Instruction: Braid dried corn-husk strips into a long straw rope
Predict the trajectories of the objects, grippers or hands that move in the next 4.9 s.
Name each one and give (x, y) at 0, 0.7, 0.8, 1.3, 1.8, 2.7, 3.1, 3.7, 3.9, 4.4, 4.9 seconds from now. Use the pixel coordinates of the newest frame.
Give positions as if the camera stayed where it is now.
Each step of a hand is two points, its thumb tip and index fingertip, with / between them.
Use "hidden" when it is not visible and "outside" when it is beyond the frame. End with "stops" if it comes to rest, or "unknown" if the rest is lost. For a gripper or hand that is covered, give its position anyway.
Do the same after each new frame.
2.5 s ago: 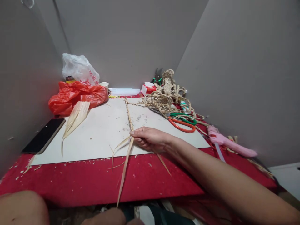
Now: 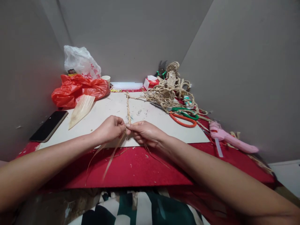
left hand: (127, 128)/(125, 133) (131, 135)/(134, 131) (133, 138)/(135, 131) (131, 130)/(132, 133) (135, 130)/(128, 135) (134, 132)/(133, 137) (136, 131)/(129, 137) (136, 132)/(131, 136) (134, 133)/(133, 138) (129, 134)/(125, 142) (136, 144)/(132, 150)
right hand: (125, 124)/(130, 133) (129, 132)/(137, 132) (129, 134)/(138, 133) (130, 133)/(134, 134) (133, 134)/(138, 139) (138, 133)/(140, 140) unknown

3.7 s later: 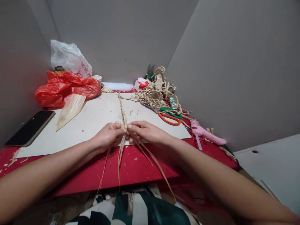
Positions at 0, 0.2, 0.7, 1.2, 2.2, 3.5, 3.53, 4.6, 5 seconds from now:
left hand: (129, 131)/(125, 135) (128, 132)/(126, 137) (123, 133)/(119, 141) (130, 142)/(126, 149) (129, 132)/(127, 138) (131, 134)/(125, 139) (131, 134)/(126, 139) (121, 145)/(121, 144) (125, 136)/(122, 143)
right hand: (128, 125)/(130, 133) (123, 130)/(131, 137) (125, 131)/(128, 136) (126, 134)/(129, 137) (130, 133)/(132, 141) (128, 154)/(133, 161) (128, 154)/(136, 162) (122, 134)/(129, 139) (128, 135)/(129, 138)

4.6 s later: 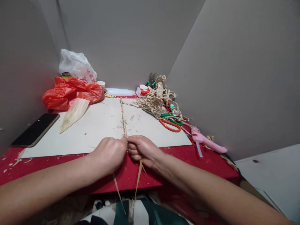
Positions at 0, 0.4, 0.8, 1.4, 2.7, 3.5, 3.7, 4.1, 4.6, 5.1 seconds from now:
braided corn-husk rope: (124, 120) (127, 120) (127, 120) (129, 121) (119, 113) (132, 63) (132, 95) (128, 96) (134, 111) (137, 109)
woven straw bundle: (153, 104) (153, 104) (153, 104) (153, 104) (153, 104) (159, 92) (145, 102) (137, 105) (147, 87) (163, 80)
left hand: (122, 149)/(123, 149) (127, 140)/(125, 147) (132, 139)/(131, 147) (135, 138)/(131, 145) (119, 126)/(115, 132) (123, 106)/(123, 110) (122, 109)/(122, 113) (117, 114)/(119, 115) (119, 121)/(122, 122) (118, 119)/(120, 121)
right hand: (125, 139)/(131, 144) (130, 140)/(131, 143) (131, 141)/(134, 146) (137, 140)/(139, 150) (122, 99)/(122, 100) (149, 42)/(150, 45) (152, 58)/(154, 60) (136, 104)/(137, 98) (145, 86)/(145, 85) (169, 75)/(173, 73)

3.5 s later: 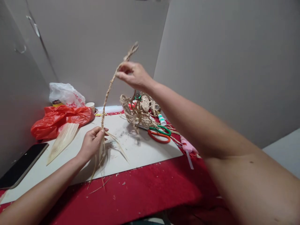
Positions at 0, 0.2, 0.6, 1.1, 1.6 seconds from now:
braided corn-husk rope: (108, 94) (115, 118) (110, 120) (119, 132) (122, 130)
woven straw bundle: (135, 114) (127, 122) (123, 125) (129, 107) (144, 97)
left hand: (106, 130)/(108, 133) (106, 133)/(107, 136) (102, 138)/(105, 139) (106, 145)/(109, 146) (105, 143)/(107, 144)
right hand: (119, 76)/(121, 78) (126, 85)/(128, 87) (123, 122)/(125, 116) (129, 105)/(129, 104) (149, 92)/(153, 90)

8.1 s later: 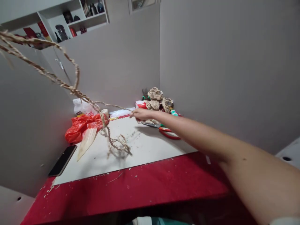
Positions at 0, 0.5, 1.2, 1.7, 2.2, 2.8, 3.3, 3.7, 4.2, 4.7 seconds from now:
braided corn-husk rope: (80, 95) (87, 107) (101, 131) (114, 141) (110, 146) (107, 141) (104, 141) (101, 141) (105, 143) (105, 140)
right hand: (132, 117)/(131, 119) (169, 96)/(170, 94) (105, 89)/(106, 97) (150, 93)/(147, 96) (120, 144)/(119, 142) (113, 138)/(113, 136) (108, 143)/(109, 142) (105, 151)/(106, 149) (107, 156)/(107, 156) (108, 147)/(108, 148)

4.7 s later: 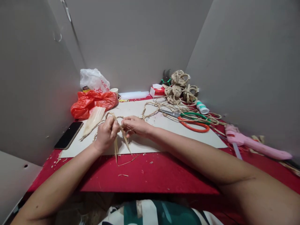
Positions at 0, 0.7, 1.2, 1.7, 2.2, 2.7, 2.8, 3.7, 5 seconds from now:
left hand: (117, 123)/(115, 129) (119, 127)/(116, 133) (115, 125)/(112, 131) (109, 115)/(107, 124) (115, 123)/(115, 130) (113, 121)/(110, 128) (109, 115)/(107, 123) (113, 119)/(110, 126) (111, 121)/(109, 128)
right hand: (122, 128)/(122, 129) (122, 136)/(121, 134) (118, 133)/(119, 132) (118, 127)/(119, 126) (118, 133)/(120, 133) (119, 132)/(119, 132) (118, 129)/(117, 130) (121, 127)/(121, 127) (118, 129)/(118, 130)

